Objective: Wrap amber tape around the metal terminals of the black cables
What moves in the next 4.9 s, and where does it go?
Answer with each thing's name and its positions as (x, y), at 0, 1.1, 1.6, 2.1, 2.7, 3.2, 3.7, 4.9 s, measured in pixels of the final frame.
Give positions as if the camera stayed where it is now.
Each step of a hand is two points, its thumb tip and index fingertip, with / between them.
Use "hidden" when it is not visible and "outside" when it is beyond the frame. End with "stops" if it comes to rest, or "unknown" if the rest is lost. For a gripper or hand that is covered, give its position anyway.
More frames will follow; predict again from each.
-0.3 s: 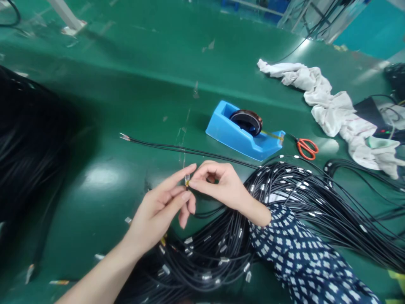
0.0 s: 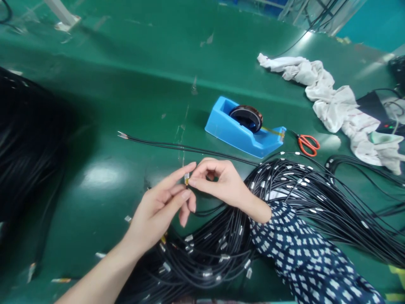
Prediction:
black cable with metal terminal: (194, 152) (194, 152) (194, 152) (194, 152) (194, 152) (194, 152) (196, 151) (195, 236)
left hand: (190, 191)/(193, 163) (189, 185)/(195, 168) (193, 187)/(185, 189) (194, 186)/(193, 191) (197, 190)/(188, 194) (197, 193)/(191, 201) (180, 185)/(171, 186) (201, 202)/(199, 206)
right hand: (188, 181)/(193, 182) (186, 184)/(192, 186) (186, 180)/(190, 182) (188, 182)/(191, 182) (187, 190)/(192, 188) (189, 192)/(190, 187) (211, 156)/(209, 153) (198, 192)/(197, 192)

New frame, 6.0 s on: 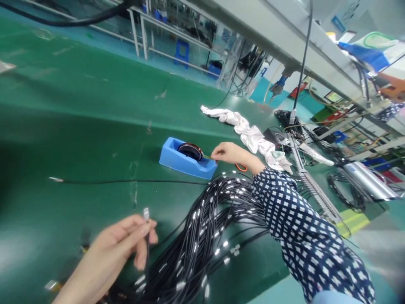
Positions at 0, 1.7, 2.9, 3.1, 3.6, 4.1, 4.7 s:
black cable with metal terminal: (147, 258) (148, 256) (139, 258) (141, 253) (136, 248) (148, 235) (150, 229)
piece of amber tape: hidden hidden (149, 218) (149, 212) (138, 213) (141, 215) (142, 215)
left hand: (154, 222)/(154, 235) (157, 226)/(153, 239) (147, 215)/(144, 226) (146, 215)/(143, 224) (139, 210)/(137, 217) (146, 217)/(145, 206) (146, 219)/(147, 207)
right hand: (215, 157)/(213, 161) (218, 160)/(221, 162) (151, 207)/(151, 218) (151, 201)/(148, 214) (140, 214)/(142, 215) (143, 214)/(149, 215) (144, 213)/(148, 214)

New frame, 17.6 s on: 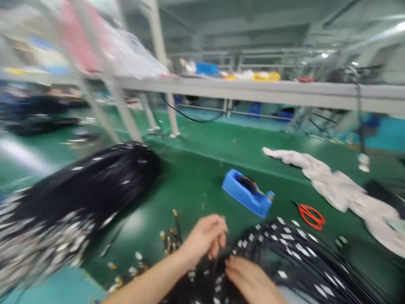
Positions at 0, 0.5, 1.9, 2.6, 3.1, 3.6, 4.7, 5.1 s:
black cable with metal terminal: (215, 253) (219, 261) (218, 259) (215, 262) (211, 256) (210, 253) (215, 252) (215, 252)
piece of amber tape: hidden hidden (271, 198) (233, 231) (222, 226) (219, 221) (220, 224) (220, 224)
left hand: (232, 223)/(229, 232) (227, 226)/(223, 232) (226, 229)/(224, 236) (222, 229)/(222, 232) (220, 228)/(218, 232) (218, 227)/(215, 233) (219, 229)/(224, 219) (219, 230)/(225, 219)

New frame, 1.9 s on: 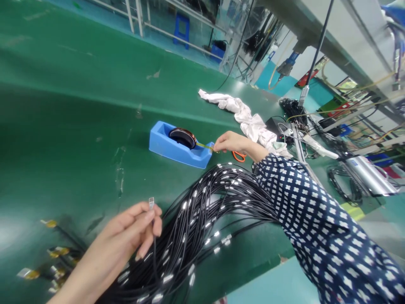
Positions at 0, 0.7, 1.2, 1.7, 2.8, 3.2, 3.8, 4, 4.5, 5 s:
black cable with metal terminal: (154, 252) (151, 258) (143, 255) (141, 252) (148, 250) stops
piece of amber tape: (211, 149) (171, 208) (153, 208) (146, 205) (151, 206) (151, 206) (151, 205) (149, 204) (148, 205) (149, 209)
left hand: (160, 210)/(160, 216) (155, 213)/(157, 213) (152, 211)/(148, 217) (147, 210)/(144, 220) (150, 213)/(157, 195) (150, 214)/(158, 194) (152, 212)/(156, 195) (146, 209)/(152, 198) (154, 209)/(147, 216) (154, 210)/(151, 219)
right hand: (215, 149)/(215, 151) (179, 201)/(173, 210) (162, 200)/(153, 211) (159, 195)/(148, 202) (153, 205)/(155, 209) (155, 204)/(157, 209) (154, 204)/(158, 209) (153, 206)/(155, 212) (154, 204)/(153, 208) (151, 207)/(152, 208)

